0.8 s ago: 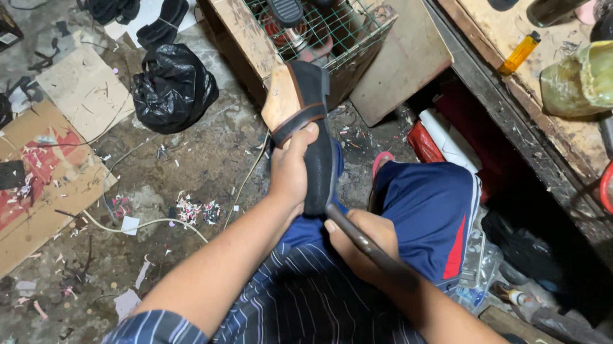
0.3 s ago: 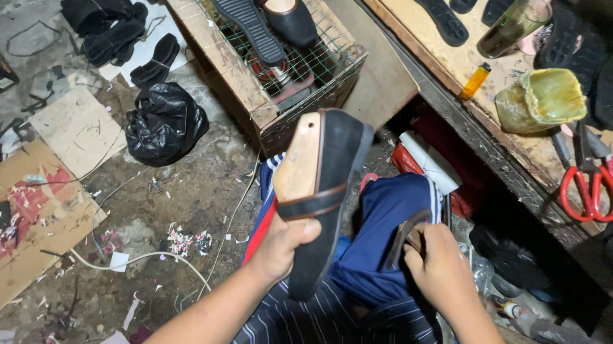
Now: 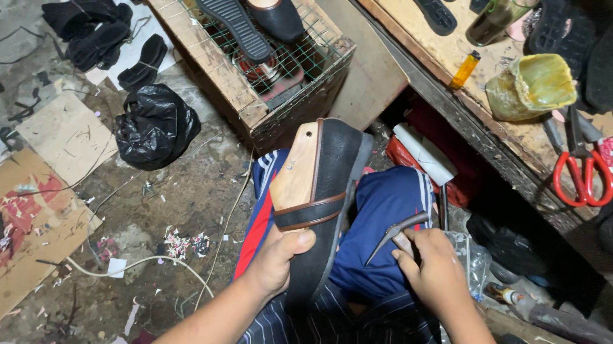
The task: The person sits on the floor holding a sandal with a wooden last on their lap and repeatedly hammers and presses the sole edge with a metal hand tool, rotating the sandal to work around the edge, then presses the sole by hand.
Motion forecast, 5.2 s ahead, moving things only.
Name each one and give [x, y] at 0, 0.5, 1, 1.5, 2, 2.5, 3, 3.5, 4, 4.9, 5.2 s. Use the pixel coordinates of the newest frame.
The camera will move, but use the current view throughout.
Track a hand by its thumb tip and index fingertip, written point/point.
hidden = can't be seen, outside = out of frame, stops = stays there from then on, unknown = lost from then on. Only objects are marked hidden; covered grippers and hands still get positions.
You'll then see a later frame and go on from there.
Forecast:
black sandal on wooden last: [318, 203] [318, 207] [335, 218] [328, 226] [336, 230] [332, 204] [330, 205] [318, 211] [339, 186] [302, 180] [302, 184]
metal cobbler's hammer: [402, 241] [402, 234] hidden hidden hidden [463, 285] [463, 285] [463, 285] [463, 285] hidden hidden
left hand: [309, 235]/[330, 207] [313, 245]/[327, 206] [308, 266]/[337, 204] [305, 278]/[329, 211] [312, 289]/[321, 207] [335, 259]/[319, 185] [331, 248]/[296, 185] [306, 227]/[288, 186] [297, 243]/[330, 208] [301, 202]/[316, 181] [302, 205]/[318, 186]
right hand: [395, 254]/[407, 235] [396, 239]/[410, 232] [390, 226]/[410, 165] [377, 236]/[388, 175] [384, 250]/[387, 178] [341, 235]/[367, 149] [331, 249]/[371, 145] [335, 280]/[377, 164] [333, 254]/[418, 168] [366, 218]/[362, 196] [364, 221]/[362, 202]

